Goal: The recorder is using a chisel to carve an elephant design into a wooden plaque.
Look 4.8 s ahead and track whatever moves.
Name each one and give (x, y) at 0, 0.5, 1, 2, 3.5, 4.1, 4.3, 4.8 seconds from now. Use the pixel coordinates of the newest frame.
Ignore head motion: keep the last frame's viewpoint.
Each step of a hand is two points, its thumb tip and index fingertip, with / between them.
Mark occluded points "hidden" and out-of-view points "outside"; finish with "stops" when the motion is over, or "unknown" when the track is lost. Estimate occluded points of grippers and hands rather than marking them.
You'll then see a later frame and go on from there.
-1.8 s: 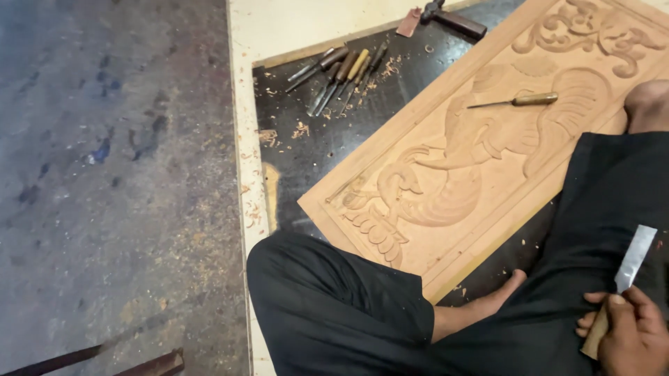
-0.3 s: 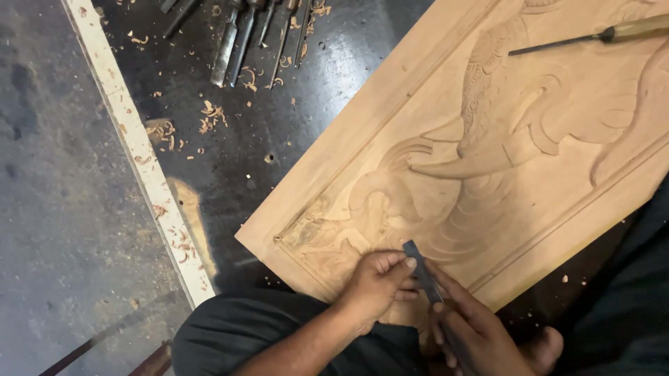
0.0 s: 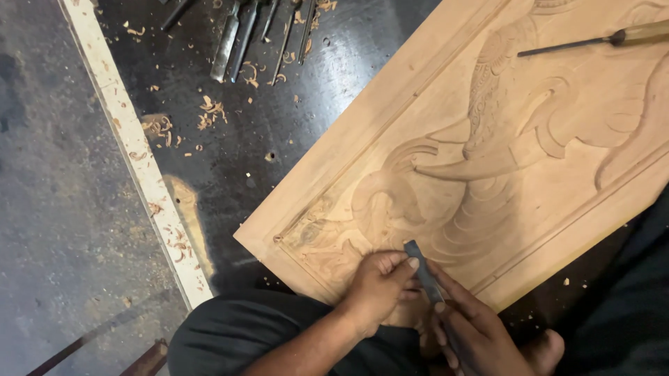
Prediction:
left hand: (416, 262)/(427, 268) (418, 257)/(431, 271) (417, 267)/(425, 273) (416, 260)/(428, 271) (420, 284)/(428, 286) (417, 263)/(432, 270) stops

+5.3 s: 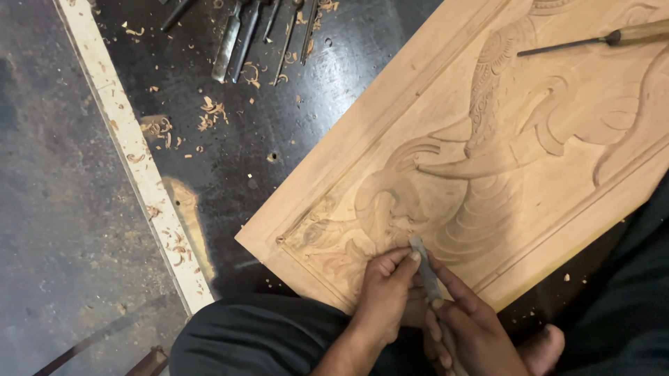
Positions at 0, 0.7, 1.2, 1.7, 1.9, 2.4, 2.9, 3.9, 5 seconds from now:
wide flat chisel with wooden handle: (436, 300) (436, 296) (479, 299) (441, 296) (438, 294) (433, 293) (429, 291) (439, 301) (520, 277)
left hand: (416, 254)/(431, 263) (416, 248)/(428, 253) (404, 287)/(405, 237) (422, 280)/(433, 183) (424, 279)/(429, 175) (420, 280)/(423, 172) (416, 278)/(423, 173) (420, 283)/(426, 179) (419, 255)/(424, 227)
right hand: (433, 306)/(420, 258) (434, 297)/(425, 254) (487, 300)/(470, 274) (441, 300)/(423, 270) (437, 293)/(422, 271) (430, 296)/(416, 268) (426, 292)/(411, 268) (436, 299)/(419, 279) (523, 291)/(512, 260)

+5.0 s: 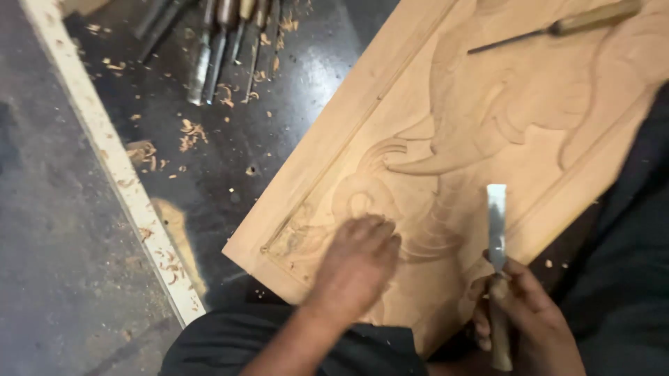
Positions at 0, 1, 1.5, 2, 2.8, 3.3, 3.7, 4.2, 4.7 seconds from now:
wide flat chisel with wooden handle: (499, 272) outside outside (577, 317) (555, 338) (477, 324) (456, 337) stops

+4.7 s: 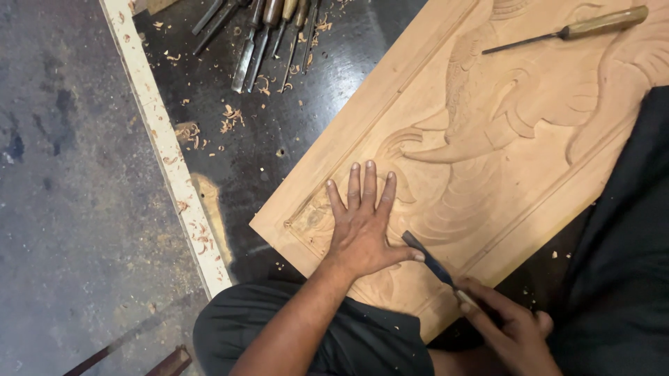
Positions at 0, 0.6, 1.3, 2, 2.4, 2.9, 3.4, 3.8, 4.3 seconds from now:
wide flat chisel with wooden handle: (454, 286) (445, 289) (457, 285) (460, 277) (454, 278) (447, 276) (478, 274) (459, 281) (455, 278)
left hand: (422, 260)/(388, 172) (416, 264)/(380, 172) (419, 252)/(390, 171) (424, 249)/(388, 164) (421, 249)/(387, 163) (416, 248)/(383, 161) (376, 202)/(368, 155) (429, 248)/(435, 254) (421, 237)/(432, 239)
right hand: (464, 310)/(462, 285) (454, 311)/(450, 286) (471, 306)/(463, 281) (470, 299)/(469, 276) (462, 299)/(461, 274) (459, 299)/(454, 277) (484, 295)/(482, 272) (473, 299)/(467, 276) (466, 300)/(462, 277)

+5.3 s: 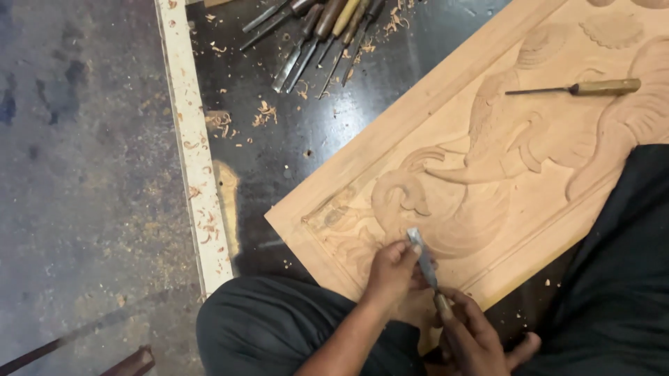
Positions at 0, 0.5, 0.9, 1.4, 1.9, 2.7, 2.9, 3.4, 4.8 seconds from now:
right hand: (448, 310)/(440, 290) (453, 300)/(438, 269) (436, 303)/(429, 269) (434, 299)/(428, 267) (437, 298)/(431, 265) (439, 296)/(430, 265) (442, 300)/(434, 271) (438, 299)/(431, 268) (437, 287)/(434, 258)

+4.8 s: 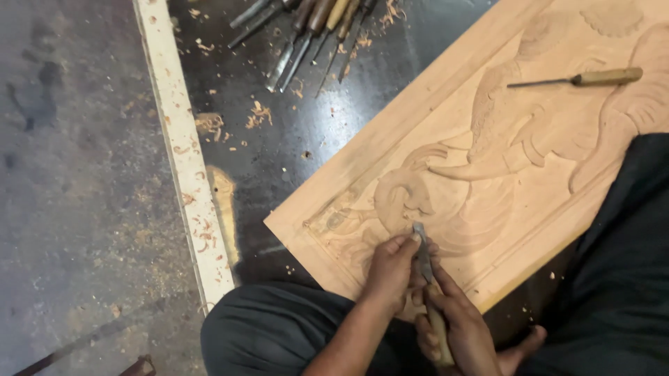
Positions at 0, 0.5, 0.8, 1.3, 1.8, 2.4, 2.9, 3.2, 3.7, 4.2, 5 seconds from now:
wide flat chisel with wooden handle: (430, 285) (432, 289) (433, 288) (432, 286) (435, 284) (464, 281) (455, 293) (427, 289) stops
left hand: (415, 238)/(429, 248) (411, 241)/(427, 246) (413, 238)/(428, 244) (414, 238)/(428, 244) (417, 237)/(432, 241) (401, 272)/(386, 225) (417, 255)/(423, 251) (415, 248)/(427, 255) (412, 244)/(425, 249) (413, 248)/(425, 251) (412, 243)/(427, 250)
right hand: (435, 294)/(430, 262) (432, 296)/(426, 267) (433, 293)/(429, 268) (438, 292)/(430, 265) (444, 289)/(433, 261) (467, 296)/(453, 275) (453, 309)/(444, 279) (431, 301)/(424, 264) (427, 301)/(421, 264) (427, 301)/(422, 264) (425, 289)/(420, 262)

